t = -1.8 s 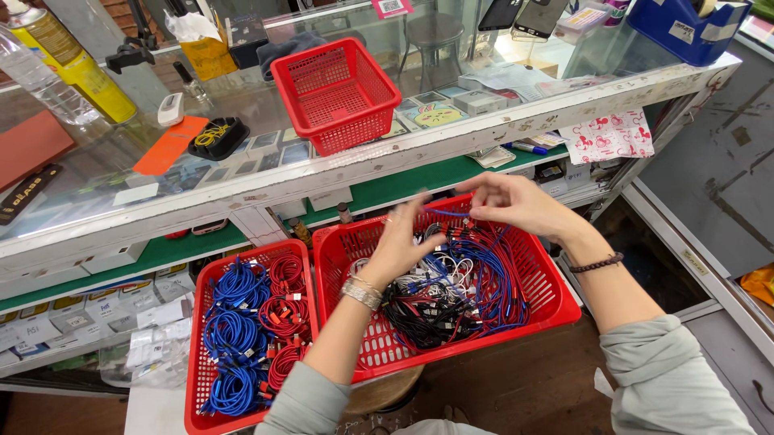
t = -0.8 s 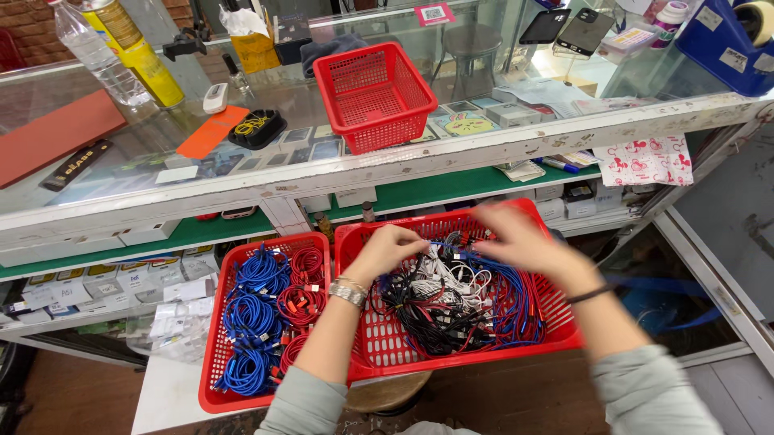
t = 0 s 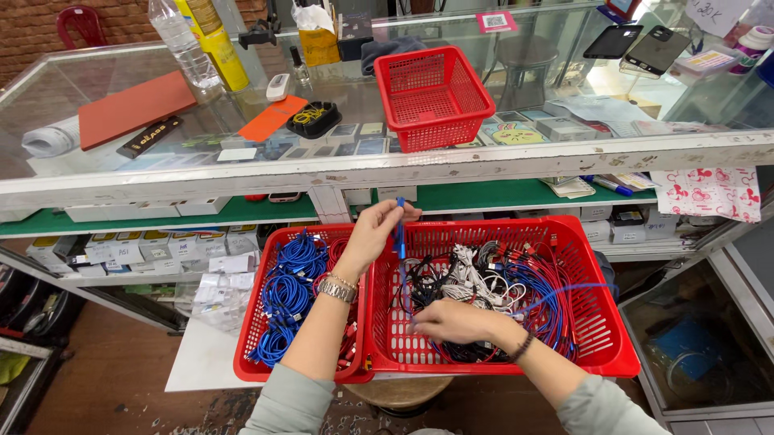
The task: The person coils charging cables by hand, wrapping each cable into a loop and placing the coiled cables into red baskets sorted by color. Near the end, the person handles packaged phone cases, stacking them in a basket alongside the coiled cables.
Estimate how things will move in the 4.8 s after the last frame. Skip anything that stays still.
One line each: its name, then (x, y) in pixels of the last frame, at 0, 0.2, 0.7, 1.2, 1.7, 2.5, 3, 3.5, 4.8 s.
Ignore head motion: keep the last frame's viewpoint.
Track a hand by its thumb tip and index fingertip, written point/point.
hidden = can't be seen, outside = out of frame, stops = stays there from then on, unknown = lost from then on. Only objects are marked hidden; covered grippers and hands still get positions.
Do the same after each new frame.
blue charging cable: (402, 242) (407, 235) (402, 234) (423, 220) (427, 256) (367, 227) (314, 217) (273, 258) hidden
left hand: (400, 206)/(412, 207) (406, 214)/(416, 213) (411, 227)/(413, 235) (437, 215)/(434, 225) (434, 241)/(430, 261) (379, 218)/(380, 228) (331, 211)/(333, 221) (269, 237)/(275, 258) (430, 275)/(424, 275)
right hand: (419, 326)/(412, 329) (446, 262)/(433, 270) (425, 305)/(418, 311) (438, 280)/(425, 288) (440, 270)/(428, 276) (387, 303)/(379, 313) (338, 297)/(340, 294) (281, 265)/(275, 251) (510, 310)/(532, 302)

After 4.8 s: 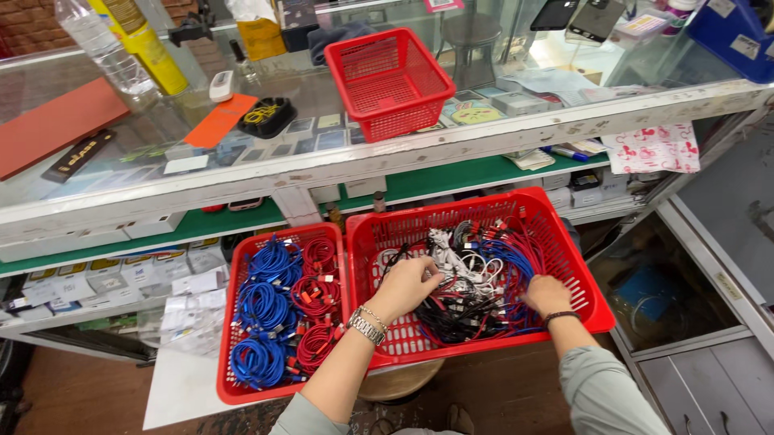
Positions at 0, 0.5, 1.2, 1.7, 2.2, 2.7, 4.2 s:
red charging cable: hidden (503, 255) (509, 236) (593, 213) (461, 198) (375, 219) (360, 237)
left hand: (442, 277)/(434, 277) (492, 261)/(486, 224) (499, 271)/(469, 198) (462, 235)/(458, 249) (424, 226)/(432, 245) (372, 202)/(382, 203) (337, 247)/(329, 262)
right hand: (515, 294)/(534, 284) (508, 251)/(500, 254) (532, 210)/(521, 231) (651, 224)/(667, 228) (511, 189)/(501, 189) (397, 279)/(389, 283) (488, 185)/(493, 170)

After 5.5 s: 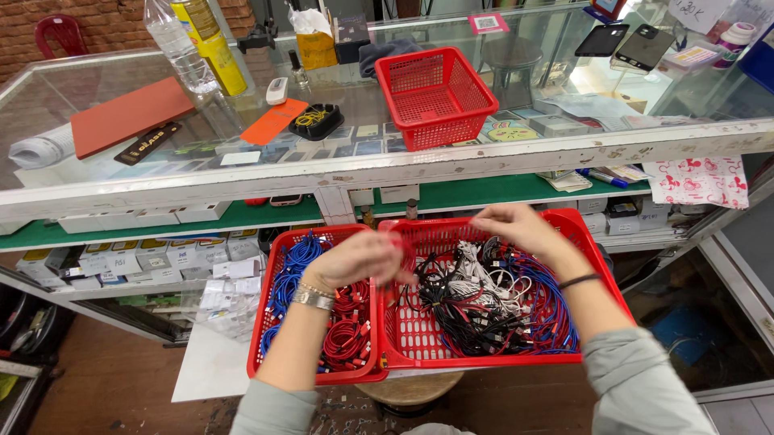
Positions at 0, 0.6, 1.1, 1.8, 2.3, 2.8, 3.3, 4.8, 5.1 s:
red charging cable: (400, 250) (366, 220) (336, 223) (341, 242) (343, 257) stops
blue charging cable: hidden hidden hidden hidden hidden (546, 304) (515, 234) (455, 241) (429, 232)
left hand: (398, 243)/(398, 262) (360, 213)/(371, 224) (335, 203)/(341, 228) (353, 253)/(344, 236) (346, 247)/(337, 235) (452, 257)/(451, 247) (469, 227)/(478, 236) (417, 251)/(423, 264) (409, 246)/(413, 269)
right hand: (473, 223)/(469, 226) (398, 280)/(386, 290) (355, 229)/(346, 214) (361, 240)/(361, 233) (390, 245)/(390, 235) (548, 330)/(557, 326) (559, 254)/(557, 269) (500, 231)/(497, 219) (488, 196)/(481, 201)

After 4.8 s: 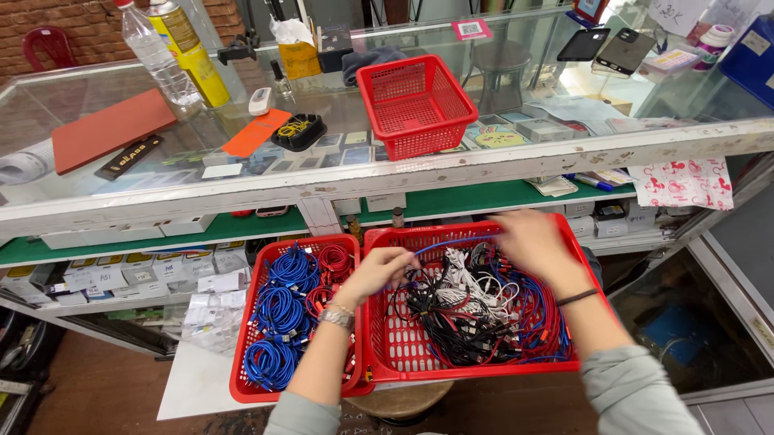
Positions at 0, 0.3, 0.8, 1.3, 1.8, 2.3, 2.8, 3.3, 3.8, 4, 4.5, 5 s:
blue charging cable: (450, 243) (421, 234) (372, 225) (380, 221) (409, 229) (338, 184) (378, 227) (325, 211) (359, 258) (343, 200) (363, 242) (322, 246)
left hand: (412, 253)/(419, 267) (404, 249)/(408, 272) (377, 216)/(377, 212) (386, 221)/(390, 219) (368, 235)/(359, 237) (347, 187)/(350, 187) (356, 229)/(347, 238) (303, 195)/(317, 200) (356, 245)/(350, 267) (329, 193)/(340, 203) (351, 218)/(360, 235) (321, 227)/(326, 250)
right hand: (495, 231)/(492, 219) (482, 196)/(475, 202) (406, 302)/(403, 308) (404, 295)/(398, 312) (516, 242)/(516, 243) (436, 300)/(433, 311) (480, 251)/(476, 253) (494, 234)/(496, 232) (495, 214)/(494, 216) (439, 269)/(433, 277) (436, 236)/(428, 240) (340, 223)/(332, 221)

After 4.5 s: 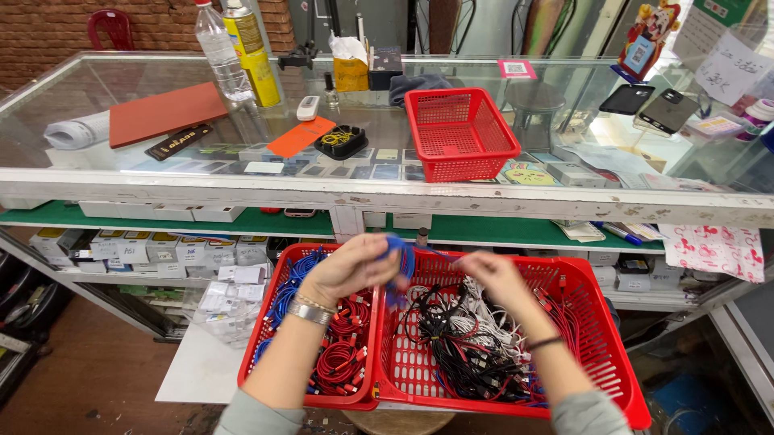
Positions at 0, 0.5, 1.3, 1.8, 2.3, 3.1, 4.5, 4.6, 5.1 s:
blue charging cable: (400, 262) (362, 260) (311, 269) (303, 278) stops
red charging cable: hidden hidden hidden hidden (547, 351) (441, 285) (468, 267) (508, 268) (435, 286)
left hand: (390, 236)/(396, 254) (355, 240)/(355, 262) (323, 279)/(310, 247) (385, 279)/(376, 239) (472, 349)/(471, 324) (416, 255)/(427, 268) (380, 250)/(390, 262) (373, 249)/(384, 261) (425, 266)/(434, 262)
right hand: (463, 265)/(454, 267) (373, 238)/(365, 235) (315, 257)/(318, 251) (471, 257)/(475, 249) (551, 360)/(554, 359) (502, 339)/(499, 330) (563, 304)/(568, 297) (629, 281)/(634, 276) (429, 316)/(429, 294)

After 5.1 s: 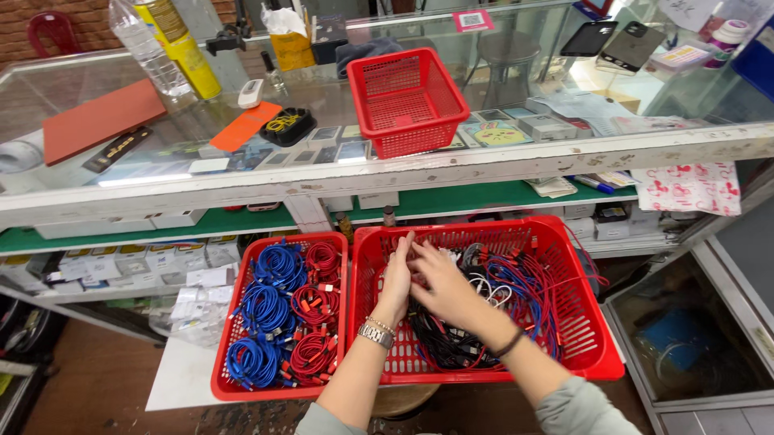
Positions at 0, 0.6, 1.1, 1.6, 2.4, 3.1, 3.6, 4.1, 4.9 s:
red charging cable: (417, 256) (414, 231) (357, 239) (332, 213) (367, 265) (377, 284) (384, 291) (338, 261) (308, 263)
left hand: (403, 237)/(415, 231) (390, 263)/(400, 279) (360, 237)/(366, 239) (348, 212)/(354, 211) (341, 269)/(336, 286) (382, 274)/(375, 307) (394, 279)/(387, 309) (337, 254)/(325, 257) (286, 249)/(297, 270)
right hand: (413, 287)/(411, 265) (447, 197)/(454, 193) (387, 287)/(380, 290) (405, 272)/(398, 288) (519, 280)/(516, 230) (421, 263)/(417, 265) (436, 253)/(432, 253) (406, 254)/(401, 259) (316, 268)/(310, 256)

